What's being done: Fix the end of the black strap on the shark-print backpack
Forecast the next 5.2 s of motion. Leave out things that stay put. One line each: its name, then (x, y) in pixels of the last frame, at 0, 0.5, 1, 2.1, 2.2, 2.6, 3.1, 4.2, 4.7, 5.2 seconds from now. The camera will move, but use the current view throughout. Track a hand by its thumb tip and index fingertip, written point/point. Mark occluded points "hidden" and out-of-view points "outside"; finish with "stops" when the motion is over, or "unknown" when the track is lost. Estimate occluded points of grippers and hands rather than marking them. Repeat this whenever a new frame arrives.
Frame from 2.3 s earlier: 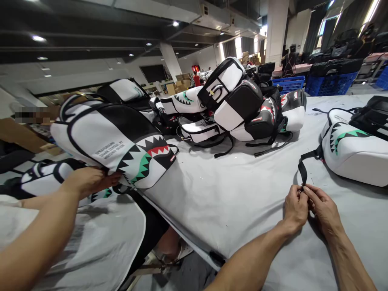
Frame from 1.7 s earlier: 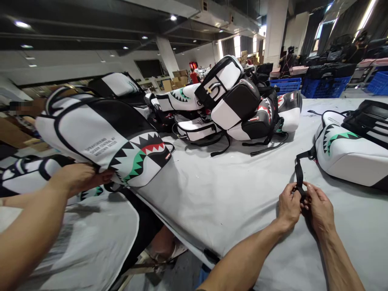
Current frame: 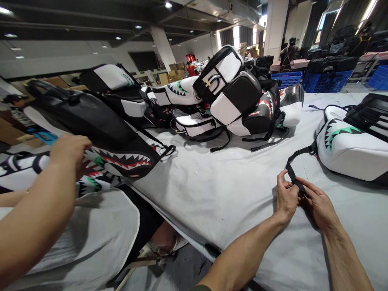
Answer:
black backpack strap: (292, 173) (289, 170) (291, 170) (292, 170) (292, 170) (292, 170) (293, 170) (293, 164) (302, 163) (304, 162)
left hand: (300, 186)/(288, 172) (299, 186)/(296, 175) (300, 186)/(298, 176) (301, 185)/(300, 176) (302, 186)/(300, 176) (301, 184)/(301, 177) (301, 184)/(299, 176) (299, 178)/(296, 176) (298, 175)/(298, 175) (301, 174)/(298, 177)
right hand: (299, 186)/(297, 178) (301, 184)/(298, 178) (300, 185)/(298, 179) (302, 183)/(300, 180) (302, 183)/(300, 179) (302, 183)/(300, 180) (302, 183)/(300, 180) (296, 181)/(293, 176) (299, 173)/(293, 170) (301, 173)/(296, 167)

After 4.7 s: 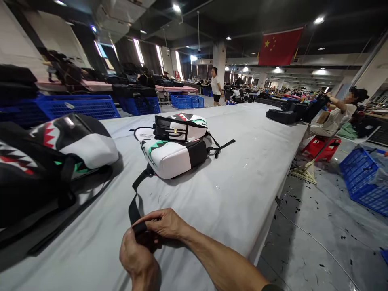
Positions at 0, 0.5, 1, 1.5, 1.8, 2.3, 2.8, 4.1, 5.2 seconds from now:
left hand: (135, 228)/(141, 224) (137, 225)/(142, 226) (134, 226)/(143, 227) (134, 226)/(143, 226) (134, 226)/(142, 226) (135, 226)/(143, 226) (135, 226)/(143, 226) (137, 226)/(143, 226) (145, 217)/(147, 224)

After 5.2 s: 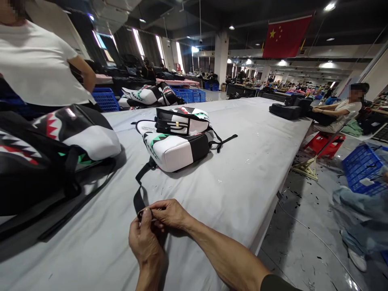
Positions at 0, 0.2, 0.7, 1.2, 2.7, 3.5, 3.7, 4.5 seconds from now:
left hand: (148, 208)/(151, 215) (149, 208)/(152, 214) (150, 207)/(155, 216) (148, 208)/(154, 216) (153, 212)/(152, 212) (153, 213)/(146, 215) (151, 218)/(144, 214) (142, 215)/(149, 217)
right hand: (141, 210)/(139, 215) (140, 208)/(139, 213) (143, 208)/(142, 211) (144, 210)/(140, 211) (139, 213)/(142, 210) (138, 216)/(143, 213) (138, 218)/(142, 213) (137, 213)/(149, 208)

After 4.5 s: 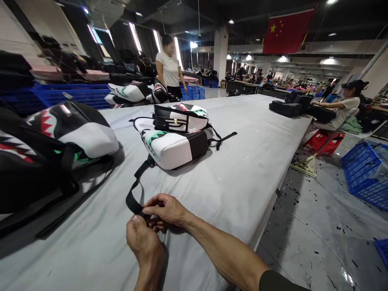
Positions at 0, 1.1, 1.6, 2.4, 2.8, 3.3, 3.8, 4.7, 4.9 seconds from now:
black backpack strap: (132, 200) (133, 199) (141, 194) (153, 184) (154, 183) (154, 184) (154, 184) (151, 185) (150, 185)
left hand: (140, 213)/(147, 214) (146, 208)/(145, 209) (150, 206)/(145, 205) (159, 202)/(148, 212) (155, 202)/(145, 210) (156, 203)/(148, 209) (153, 205)/(146, 210) (148, 208)/(145, 208) (150, 207)/(146, 207)
right hand: (135, 211)/(147, 206) (138, 209)/(151, 204) (140, 204)/(149, 206) (145, 202)/(146, 204) (147, 200)/(146, 202) (146, 196)/(152, 199) (144, 201)/(154, 203) (142, 205)/(153, 208) (142, 205)/(154, 208)

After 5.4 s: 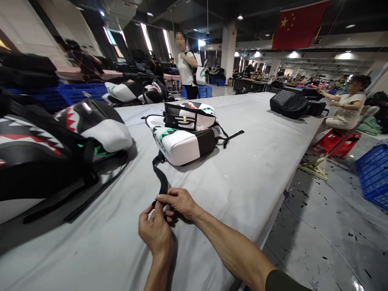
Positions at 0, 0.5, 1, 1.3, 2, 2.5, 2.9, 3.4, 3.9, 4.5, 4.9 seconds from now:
black backpack strap: (162, 179) (165, 179) (161, 180) (163, 181) (159, 183) (158, 183) (158, 183) (155, 185) (156, 184) (153, 188) (158, 184)
left hand: (164, 198)/(157, 204) (166, 199)/(160, 204) (163, 199)/(160, 202) (163, 199)/(163, 202) (162, 200)/(161, 204) (161, 202)/(161, 203) (164, 201)/(164, 203) (165, 200)/(161, 205) (160, 202)/(163, 206) (152, 205)/(157, 208) (159, 201)/(157, 203)
right hand: (156, 196)/(167, 200) (158, 194)/(166, 200) (156, 198)/(163, 204) (158, 196)/(167, 202) (159, 194)/(163, 203) (160, 194)/(167, 203) (161, 194)/(169, 202) (159, 194)/(167, 203) (158, 195)/(167, 202) (151, 202)/(160, 204) (156, 198)/(164, 202)

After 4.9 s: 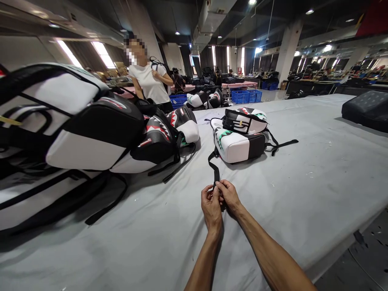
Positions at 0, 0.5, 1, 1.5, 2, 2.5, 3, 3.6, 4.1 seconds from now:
left hand: (217, 185)/(213, 186) (221, 186)/(218, 191) (223, 186)/(218, 189) (226, 188)/(223, 190) (222, 187)/(223, 195) (218, 187)/(217, 192) (217, 189)/(217, 195) (217, 189)/(220, 196) (218, 188)/(221, 195)

